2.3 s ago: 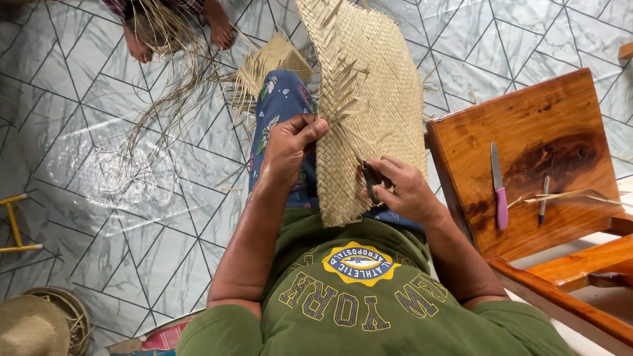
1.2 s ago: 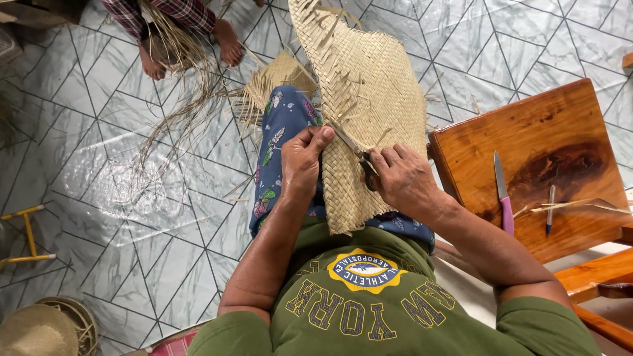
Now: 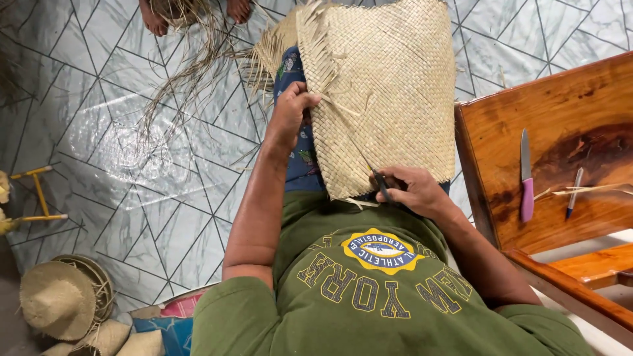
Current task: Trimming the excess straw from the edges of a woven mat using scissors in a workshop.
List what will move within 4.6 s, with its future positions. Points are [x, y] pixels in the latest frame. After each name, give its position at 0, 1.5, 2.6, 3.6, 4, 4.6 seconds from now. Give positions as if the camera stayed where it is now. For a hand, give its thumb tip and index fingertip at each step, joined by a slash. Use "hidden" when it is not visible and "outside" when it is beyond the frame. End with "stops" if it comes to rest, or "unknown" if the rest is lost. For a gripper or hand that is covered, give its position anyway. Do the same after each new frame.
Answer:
large woven straw mat: [381, 97] [422, 54] [396, 75] [395, 96] [397, 94] [388, 99]
black-handled scissors: [374, 173] [481, 176] [432, 162] [423, 165] [424, 165] [424, 171]
left hand: [322, 95]/[317, 93] [439, 129]/[427, 116] [411, 140]/[399, 127] [415, 150]/[404, 142] [413, 147]/[401, 141] [386, 138]/[378, 126]
right hand: [377, 199]/[374, 178] [478, 199]/[496, 179] [431, 184]/[446, 170] [418, 189]/[440, 171] [425, 191]/[439, 173] [430, 192]/[440, 175]

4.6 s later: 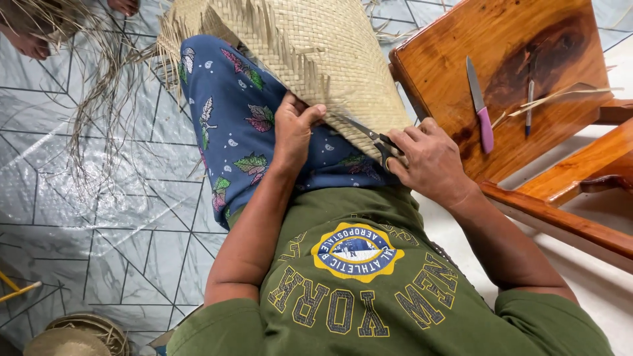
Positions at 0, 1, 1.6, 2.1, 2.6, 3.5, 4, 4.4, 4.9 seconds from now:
large woven straw mat: [312, 59] [334, 74] [333, 75] [331, 74] [331, 73] [333, 66] [336, 65] [338, 70] [330, 83]
black-handled scissors: [374, 136] [361, 117] [361, 100] [360, 99] [354, 96] [342, 101] [354, 113] [368, 125] [381, 85]
left hand: [324, 107]/[312, 95] [307, 88]/[291, 63] [305, 93]/[292, 59] [303, 89]/[289, 54] [304, 89]/[290, 53] [308, 94]/[298, 54] [312, 87]/[304, 65] [310, 66]/[308, 77] [302, 81]/[296, 96]
right hand: [386, 158]/[391, 137] [373, 137]/[372, 113] [385, 109]/[374, 90] [381, 111]/[372, 90] [372, 109]/[363, 89] [360, 115]/[353, 93] [366, 129]/[360, 110] [383, 133]/[372, 116] [406, 82]/[386, 67]

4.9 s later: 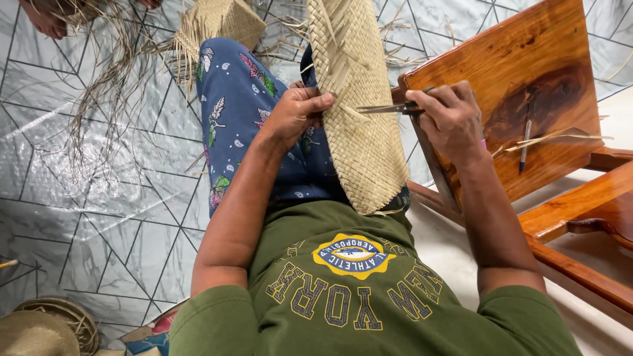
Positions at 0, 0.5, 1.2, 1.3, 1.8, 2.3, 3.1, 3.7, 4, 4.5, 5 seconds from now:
large woven straw mat: [356, 99] [352, 81] [326, 41] [328, 49] [331, 54] [328, 57] [329, 58] [326, 55] [355, 80] [362, 89] [362, 93]
black-handled scissors: [401, 108] [582, 85] [413, 153] [411, 147] [396, 148] [385, 145] [388, 139] [385, 141] [414, 160] [378, 142] [380, 141]
left hand: [332, 94]/[323, 106] [327, 84]/[322, 90] [345, 98]/[343, 94] [353, 106]/[351, 101] [373, 116]/[372, 119] [375, 116]/[370, 125] [377, 117]/[377, 116] [371, 113]/[371, 125] [358, 134]/[349, 144] [342, 118]/[332, 104] [343, 112]/[327, 90]
right hand: [423, 108]/[408, 92] [551, 114]/[540, 97] [411, 181]/[424, 159] [411, 179]/[426, 158] [397, 173]/[411, 150] [385, 170]/[397, 153] [390, 166]/[404, 147] [386, 163]/[396, 147] [412, 192]/[417, 163] [380, 171]/[387, 145] [384, 164]/[393, 142]

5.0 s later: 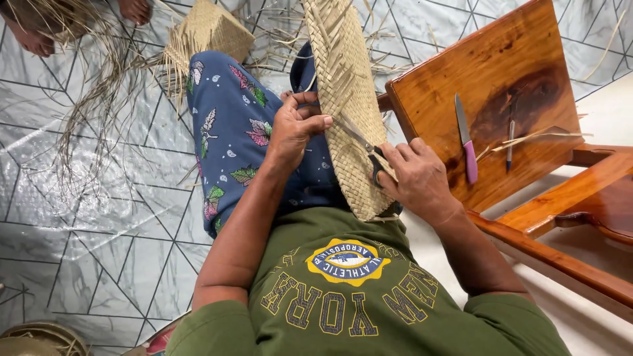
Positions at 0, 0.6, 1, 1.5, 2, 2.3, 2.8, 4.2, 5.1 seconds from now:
black-handled scissors: [369, 147] [363, 135] [356, 135] [363, 137] [363, 130] [366, 128] [362, 122] [361, 131] [364, 118]
left hand: [331, 120]/[315, 99] [334, 118]/[315, 92] [329, 116]/[310, 92] [315, 110]/[310, 108] [320, 107]/[313, 110] [321, 109]/[314, 111] stops
right hand: [374, 169]/[382, 147] [373, 151]/[376, 129] [368, 150]/[373, 133] [369, 160]/[378, 141] [373, 151]/[375, 128] [379, 143]/[377, 121] [375, 137]/[375, 116] [368, 153]/[373, 129] [376, 132]/[374, 110]

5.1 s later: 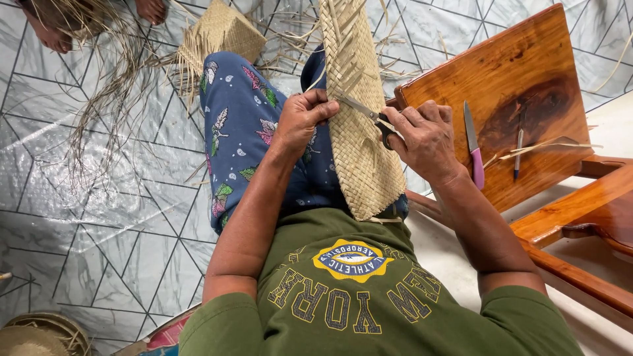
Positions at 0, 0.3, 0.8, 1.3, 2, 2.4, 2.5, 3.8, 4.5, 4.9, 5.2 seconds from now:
left hand: [337, 103]/[330, 108] [344, 102]/[335, 108] [343, 101]/[335, 106] [332, 95]/[322, 96] [337, 96]/[331, 98] [334, 95]/[330, 96] [334, 95]/[330, 96] [336, 93]/[333, 91] [331, 86]/[325, 86] stops
right hand: [386, 130]/[385, 109] [381, 128]/[381, 104] [378, 132]/[380, 114] [376, 147]/[377, 124] [382, 128]/[381, 106] [379, 125]/[378, 104] [380, 124]/[379, 104] [377, 125]/[379, 104] [373, 139]/[375, 118] [379, 133]/[379, 111] [385, 127]/[384, 105]

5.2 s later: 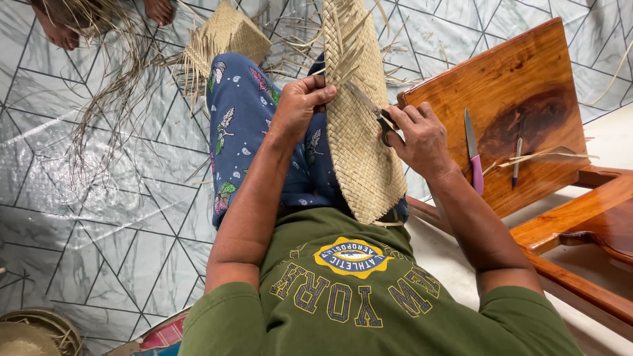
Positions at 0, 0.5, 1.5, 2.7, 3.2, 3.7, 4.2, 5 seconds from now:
black-handled scissors: [378, 113] [373, 111] [371, 115] [363, 125] [361, 125] [370, 115] stops
left hand: [337, 88]/[331, 89] [338, 88]/[332, 90] [325, 91]/[322, 74] [316, 80]/[322, 84] [316, 74]/[321, 84] [326, 83]/[327, 87] [336, 89]/[330, 95] [337, 88]/[330, 98]
right hand: [386, 130]/[386, 109] [381, 128]/[381, 106] [380, 134]/[379, 109] [370, 147]/[373, 120] [373, 148]/[372, 120] [384, 138]/[379, 113] [381, 127]/[382, 106] [384, 122]/[385, 107]

